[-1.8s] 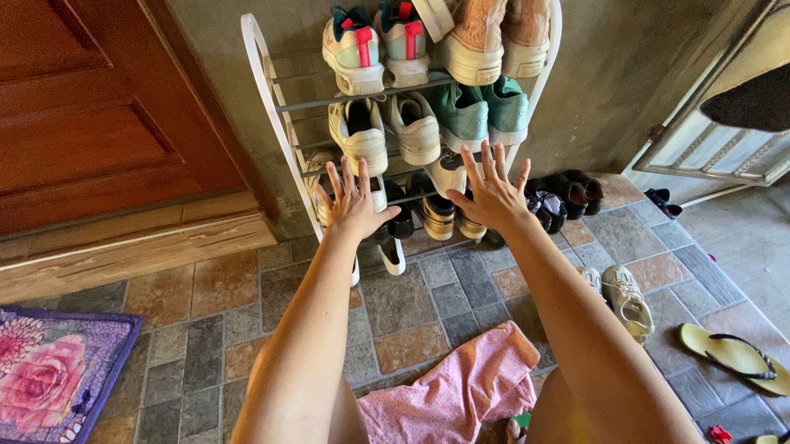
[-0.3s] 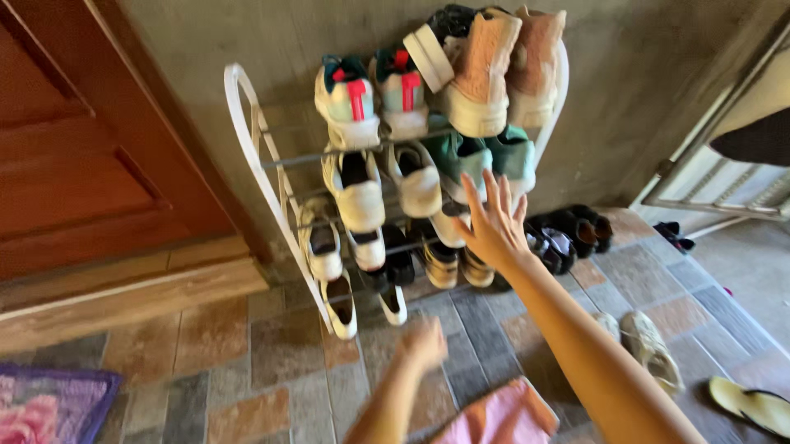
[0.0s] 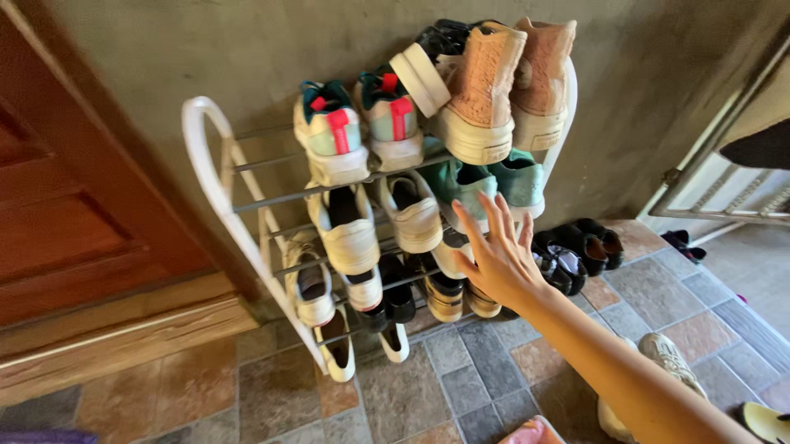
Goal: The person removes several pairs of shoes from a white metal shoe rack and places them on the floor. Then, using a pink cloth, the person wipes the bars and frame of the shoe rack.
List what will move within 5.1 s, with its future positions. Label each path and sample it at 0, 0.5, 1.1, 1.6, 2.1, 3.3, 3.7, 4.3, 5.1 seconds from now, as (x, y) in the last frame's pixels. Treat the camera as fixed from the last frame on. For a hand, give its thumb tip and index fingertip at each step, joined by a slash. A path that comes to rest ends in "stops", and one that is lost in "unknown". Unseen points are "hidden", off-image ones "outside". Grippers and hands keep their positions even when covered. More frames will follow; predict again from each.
pink cloth: (533, 433) (485, 349) (270, 410) (250, 433) outside outside (581, 404) outside (396, 338)
small round white container: (420, 79) (420, 79) (419, 65) (325, 162) (316, 188) (564, 322) (561, 314) (528, 210) (422, 213)
pair of white sneakers with red and teal trim: (358, 126) (358, 126) (358, 126) (358, 126) (354, 111) (628, 343) (599, 315) (568, 335) (568, 335)
pair of pink high-top sneakers: (506, 89) (506, 89) (506, 89) (506, 89) (506, 89) (506, 89) (506, 89) (506, 89) (487, 99)
left hand: (451, 371)/(444, 371) (488, 291)/(485, 294) (303, 195)/(309, 186) (272, 170)/(311, 163) (289, 179)/(306, 180) (559, 315)/(552, 308) (558, 303)/(543, 303) (524, 200)/(459, 162) (420, 194)/(365, 160)
right hand: (454, 255)/(456, 204) (450, 192)/(447, 156) (412, 86)/(438, 29) (346, 145)/(362, 144) (356, 174)/(353, 113) (613, 387)/(612, 349) (598, 340)/(600, 318) (574, 179)/(593, 128) (497, 84)/(523, 39)

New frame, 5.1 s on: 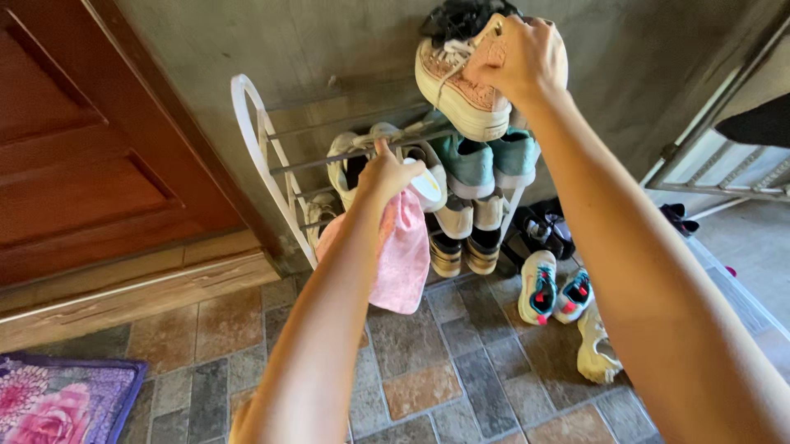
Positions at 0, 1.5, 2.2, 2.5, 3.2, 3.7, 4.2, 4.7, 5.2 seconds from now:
pink cloth: (395, 257) (600, 348) (529, 315) (429, 301) (362, 318) (367, 316) (349, 331) (405, 397) (535, 358)
small round white container: (423, 185) (632, 306) (556, 270) (460, 227) (390, 249) (379, 241) (381, 262) (463, 323) (597, 281)
pair of pink high-top sneakers: (475, 84) (669, 294) (668, 304) stops
pair of cream sneakers: (377, 163) (377, 163) (377, 163) (377, 163) (377, 163) (367, 183) (377, 198) (461, 251) (682, 279)
left hand: (421, 167)/(375, 140) (638, 298)/(622, 275) (561, 256)/(532, 224) (450, 209)/(419, 182) (383, 234)/(350, 194) (366, 221)/(341, 190) (371, 242)/(361, 208) (463, 302)/(476, 260) (599, 274)/(593, 251)
right hand: (484, 71)/(505, 33) (679, 282)/(690, 283) (564, 246)/(554, 231) (466, 213)/(451, 193) (422, 201)/(400, 168) (367, 211)/(372, 194) (367, 237)/(386, 211) (483, 306)/(485, 251) (657, 301)/(679, 275)

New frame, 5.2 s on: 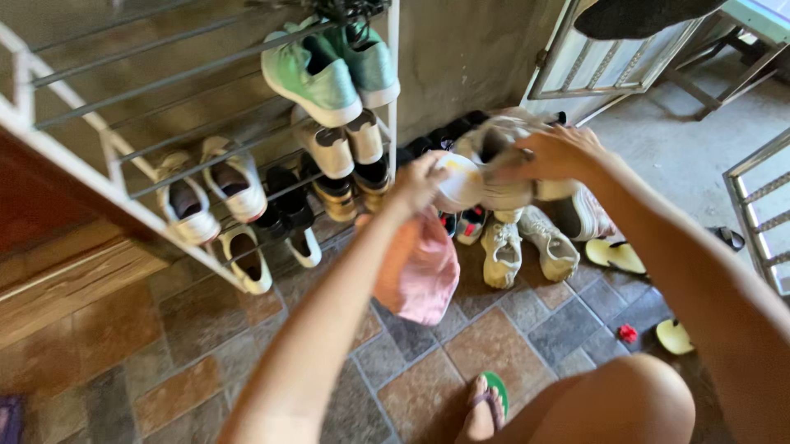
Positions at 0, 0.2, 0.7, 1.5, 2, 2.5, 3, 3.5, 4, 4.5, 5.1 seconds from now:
pink cloth: (417, 265) (448, 249) (433, 269) (278, 310) (321, 247) (307, 253) (370, 288) (469, 299) (474, 297) (427, 289) (214, 346)
small round white container: (457, 181) (492, 198) (466, 209) (281, 198) (325, 155) (325, 161) (415, 213) (512, 247) (503, 239) (434, 225) (209, 257)
pair of cream sneakers: (518, 160) (556, 159) (544, 213) stops
pair of mint green sneakers: (331, 72) (331, 72) (331, 72) (331, 72) (322, 74) (327, 80) (427, 142) (586, 252) (495, 356) stops
left hand: (455, 173)/(451, 155) (488, 187)/(480, 175) (463, 201)/(455, 187) (266, 195)/(246, 179) (305, 147)/(282, 128) (305, 150)/(282, 134) (400, 177)/(411, 195) (504, 229)/(501, 227) (502, 226)/(489, 214) (431, 213)/(403, 194) (188, 255)/(166, 250)
right hand: (501, 184)/(520, 158) (541, 169)/(563, 152) (508, 217)/(517, 185) (339, 174)/(311, 142) (350, 107)/(336, 61) (332, 119)/(333, 78) (435, 194)/(439, 152) (571, 224)/(590, 235) (539, 219)/(547, 221) (456, 215)/(464, 193) (233, 229)/(210, 207)

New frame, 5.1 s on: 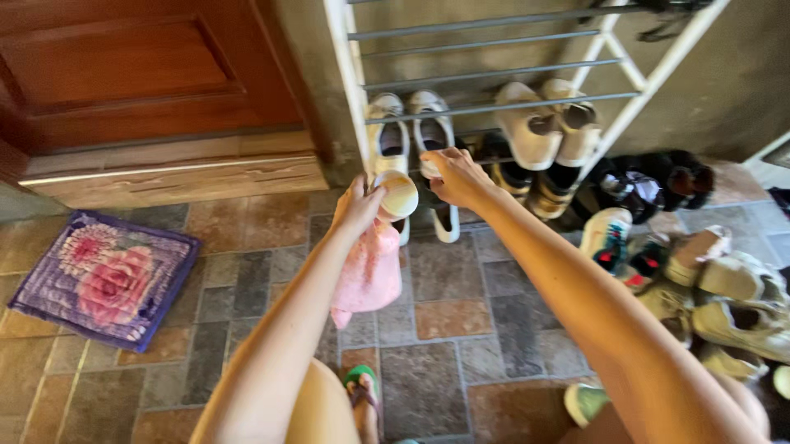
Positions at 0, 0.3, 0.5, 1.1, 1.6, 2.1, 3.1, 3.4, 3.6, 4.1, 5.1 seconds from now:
pink cloth: (369, 271) (337, 259) (332, 243) (376, 251) (475, 316) (600, 331) (596, 348) (547, 337) (503, 331) (460, 301) (439, 295)
small round white container: (395, 196) (361, 194) (368, 184) (406, 190) (527, 258) (630, 278) (663, 330) (597, 320) (547, 298) (457, 258) (453, 273)
pair of white low sneakers: (410, 133) (414, 133) (416, 136) (441, 163) (587, 269) (693, 267) (659, 268) stops
left hand: (384, 187)/(366, 176) (351, 178)/(348, 183) (358, 167)/(361, 178) (395, 166)/(402, 179) (515, 232)/(516, 240) (615, 256)/(600, 261) (633, 260)/(622, 261) (597, 248)/(577, 250) (529, 241)/(504, 240) (443, 248)/(442, 237) (439, 278)/(440, 262)
right hand: (433, 182)/(423, 154) (401, 188)/(405, 150) (393, 183)/(405, 158) (418, 222)/(442, 194) (602, 304)/(619, 270) (689, 308)/(699, 272) (653, 316)/(627, 296) (590, 301)/(570, 287) (542, 273)/(523, 264) (467, 250)/(460, 232) (452, 283)/(446, 267)

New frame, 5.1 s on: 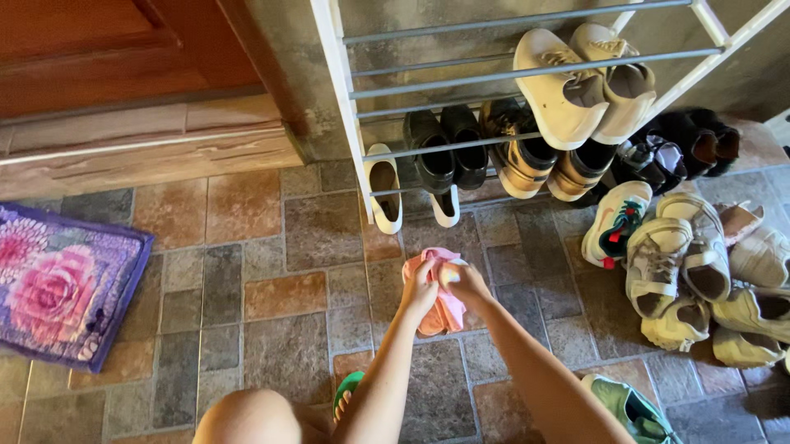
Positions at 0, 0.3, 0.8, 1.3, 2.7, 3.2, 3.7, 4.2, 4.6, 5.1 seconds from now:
pink cloth: (437, 302) (459, 319) stops
small round white container: (451, 274) (460, 288) stops
pair of small black shoes: (447, 148) (447, 148) (466, 197) (554, 302) (521, 258) stops
beige lace-up sneaker: (558, 90) (558, 90) (558, 90) (558, 90) (565, 98) (558, 86) (580, 114) (629, 216) (600, 322) (557, 290)
beige lace-up sneaker: (617, 83) (617, 83) (617, 83) (617, 83) (620, 97) (600, 93) (620, 121) (661, 213) (628, 330) (595, 290)
left hand: (433, 278)/(434, 259) (444, 230)/(443, 210) (457, 227)/(453, 213) (535, 326)/(536, 299) (575, 180)/(585, 135) (568, 165)/(581, 107) (549, 172)/(576, 148) (591, 235)/(622, 219) (570, 316)/(585, 306) (541, 320)/(550, 274)
right hand: (449, 283)/(441, 264) (451, 217)/(449, 179) (463, 252)/(468, 228) (556, 334)/(556, 304) (615, 194)/(625, 151) (608, 157)/(628, 94) (613, 173)/(607, 153) (667, 253)/(648, 228) (616, 345)/(610, 327) (600, 330)/(593, 309)

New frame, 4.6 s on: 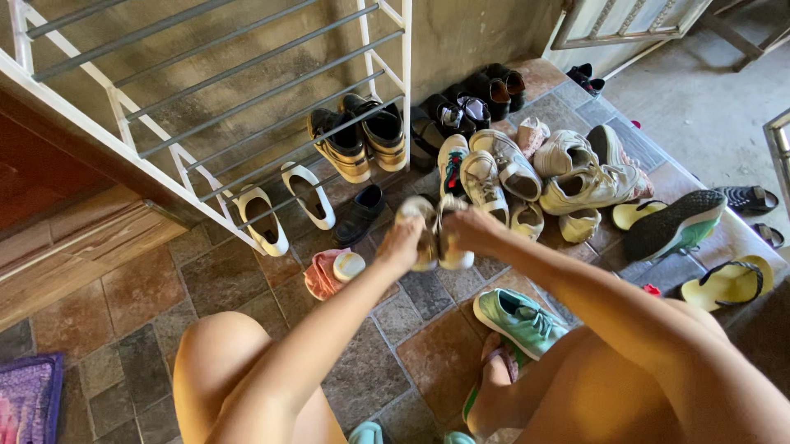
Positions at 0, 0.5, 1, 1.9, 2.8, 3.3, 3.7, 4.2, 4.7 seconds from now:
beige lace-up sneaker: (416, 231) (399, 228) stops
beige lace-up sneaker: (454, 231) (430, 217) (419, 216) stops
black and gold sneaker: (339, 146) (339, 146) (339, 146) (326, 133) (354, 185) (377, 266) (356, 264) (357, 285) (357, 285)
black and gold sneaker: (378, 131) (378, 131) (378, 131) (361, 115) (389, 177) (409, 251) (392, 254) (405, 301) (405, 301)
left hand: (415, 241)/(419, 228) (415, 258)/(402, 220) (374, 200)/(365, 169) (355, 167)/(347, 158) (367, 198)/(357, 182) (394, 273)/(378, 253) (382, 309)/(364, 273) (364, 287)/(351, 264) (307, 256)/(285, 236)
right hand: (455, 246)/(448, 236) (449, 243)/(441, 231) (401, 192)/(389, 164) (389, 171)/(384, 144) (395, 198)/(396, 171) (415, 273)/(409, 245) (420, 290)/(396, 261) (383, 281)/(368, 257) (327, 236)/(318, 211)

